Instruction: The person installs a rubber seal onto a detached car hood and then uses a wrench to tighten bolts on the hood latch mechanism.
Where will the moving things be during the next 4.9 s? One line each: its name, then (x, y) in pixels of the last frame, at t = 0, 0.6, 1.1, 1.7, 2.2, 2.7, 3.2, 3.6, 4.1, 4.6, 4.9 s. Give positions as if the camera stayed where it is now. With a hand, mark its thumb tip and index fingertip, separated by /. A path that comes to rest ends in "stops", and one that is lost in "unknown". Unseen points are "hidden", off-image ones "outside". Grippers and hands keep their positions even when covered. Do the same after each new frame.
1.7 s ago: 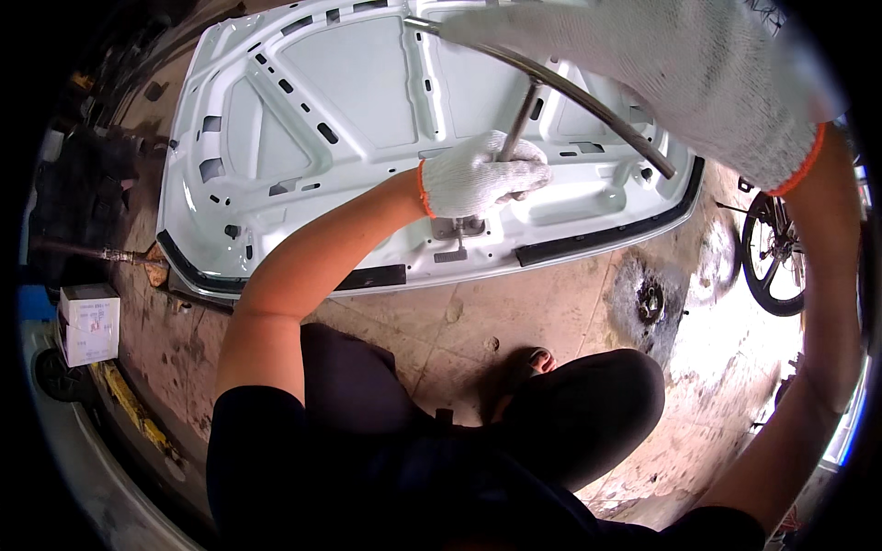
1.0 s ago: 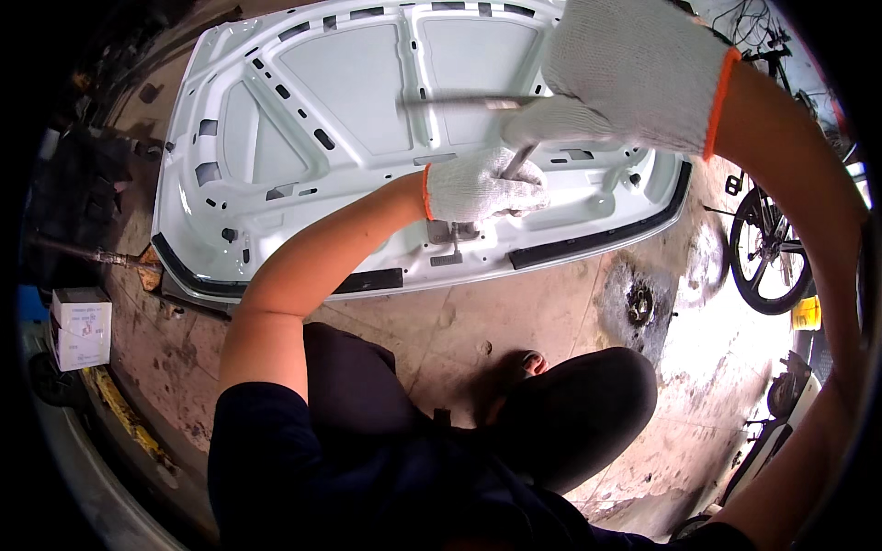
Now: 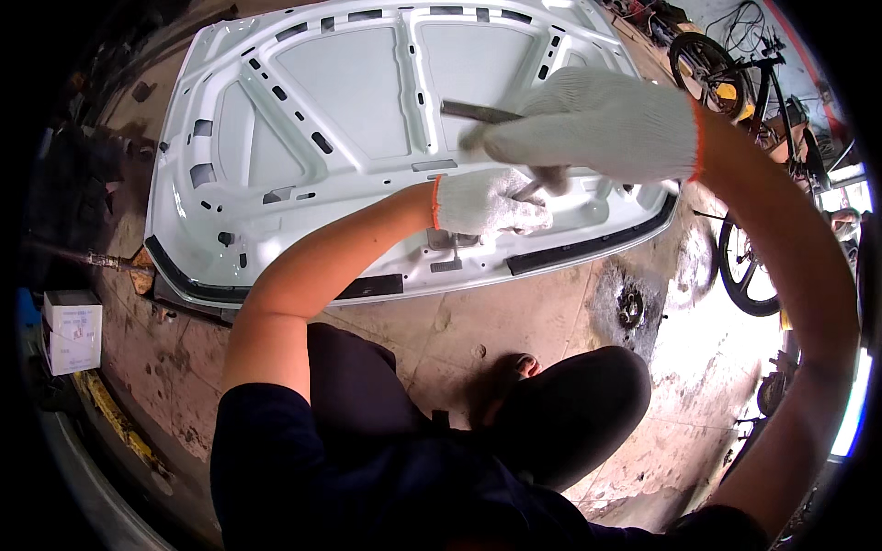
metal T-handle socket wrench: (535, 182) (570, 65) (552, 163) (500, 196) (420, 189) (560, 140) (547, 116) (539, 102) (530, 88) (510, 171) (496, 138)
left hand: (538, 224)/(533, 225) (622, 324)/(646, 250) outside/(472, 62) (528, 76)/(521, 98) (436, 97)/(448, 87) (640, 251)/(644, 207) (440, 62)/(462, 45) (599, 126)/(609, 150) (371, 233)/(330, 219) (517, 250)/(514, 205) (421, 92)/(456, 88)
right hand: (506, 156)/(520, 155) (536, 93)/(518, 104) (568, 169)/(573, 154) (420, 195)/(469, 193) (432, 247)/(507, 241) (489, 22)/(481, 81) (563, 198)/(568, 195) (514, 317)/(505, 294) (412, 242)/(386, 209) (489, 190)/(482, 146) (501, 175)/(534, 165)

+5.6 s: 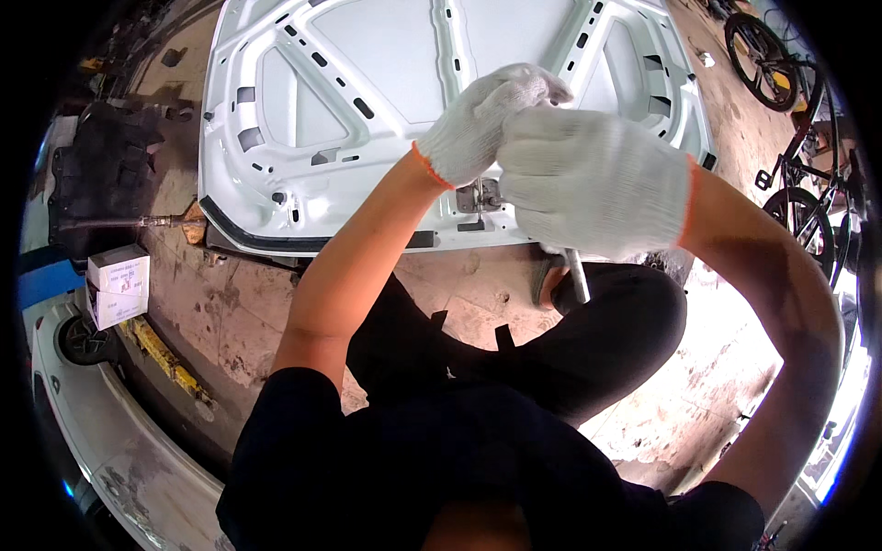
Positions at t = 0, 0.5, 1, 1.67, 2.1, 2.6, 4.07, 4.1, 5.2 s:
metal T-handle socket wrench: (573, 269) (504, 202) (518, 203) (542, 205) (545, 156) (452, 246) (515, 203) (516, 195) (647, 155)
left hand: (548, 107)/(562, 101) (612, 109)/(613, 142) (519, 69)/(543, 87) (592, 312)/(576, 284) (573, 68)/(583, 76) (531, 31)/(555, 44) (510, 224)/(480, 147) (507, 247)/(477, 156) (486, 219)/(479, 175)
right hand: (547, 203)/(554, 201) (534, 187)/(540, 168) (515, 198)/(522, 196) (537, 177)/(567, 160) (505, 196)/(529, 218) (478, 223)/(420, 183) (531, 200)/(567, 162) (530, 197)/(572, 162) (700, 169)/(696, 148)

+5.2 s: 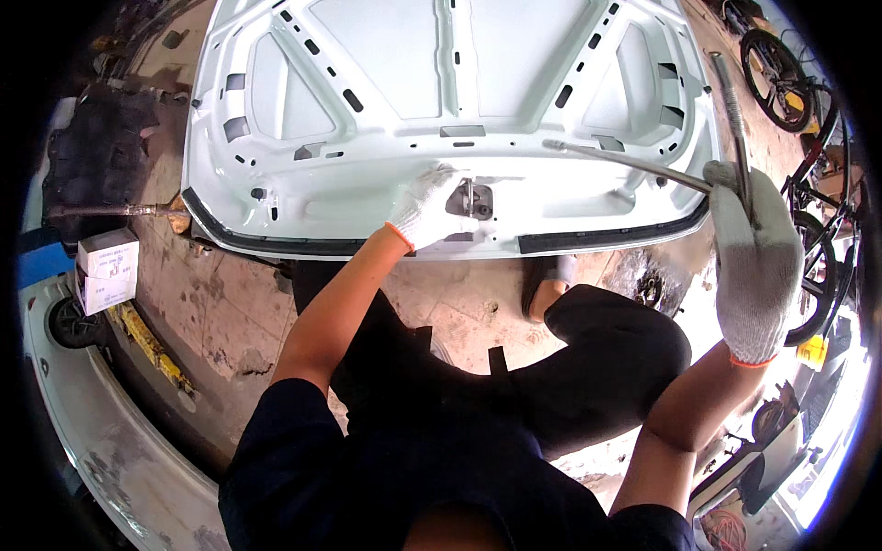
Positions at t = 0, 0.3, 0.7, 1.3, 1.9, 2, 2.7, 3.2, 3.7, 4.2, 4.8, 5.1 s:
metal T-handle socket wrench: (661, 171) (651, 160) (583, 209) (564, 196) (504, 186) (483, 192) (492, 197) (418, 180) (515, 184) (519, 183) (497, 198) (509, 198)
right hand: (725, 194)/(721, 168) (723, 186)/(719, 170) (670, 202)/(664, 185) (621, 182)/(627, 165) (538, 140)/(554, 139) (504, 135)/(535, 137) (629, 116)/(593, 204) (458, 212)/(459, 204) (566, 189)/(556, 173) (535, 170)/(567, 168) (550, 130)/(515, 85) (575, 153)/(533, 136)

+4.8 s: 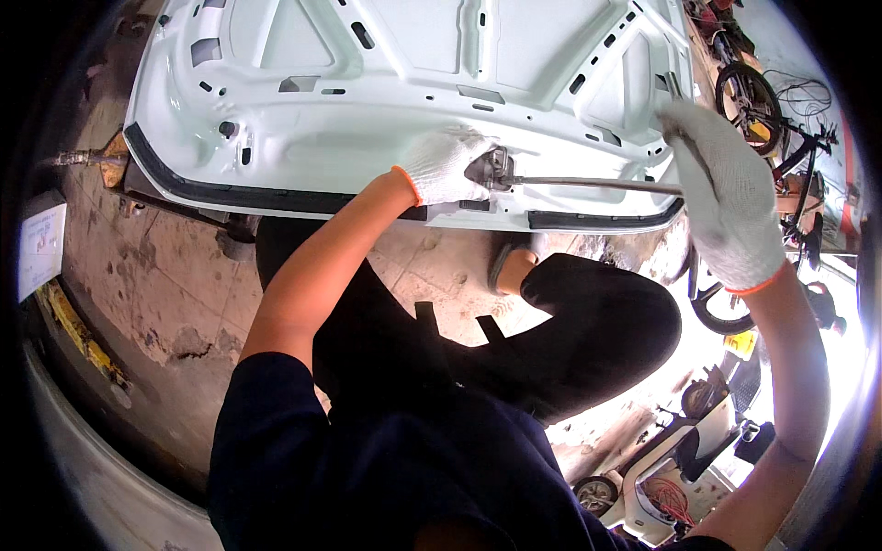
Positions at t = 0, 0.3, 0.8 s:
metal T-handle socket wrench: (617, 183) (604, 182) (585, 177)
right hand: (692, 148)/(672, 97) (677, 163)/(655, 138) (648, 191)/(642, 175)

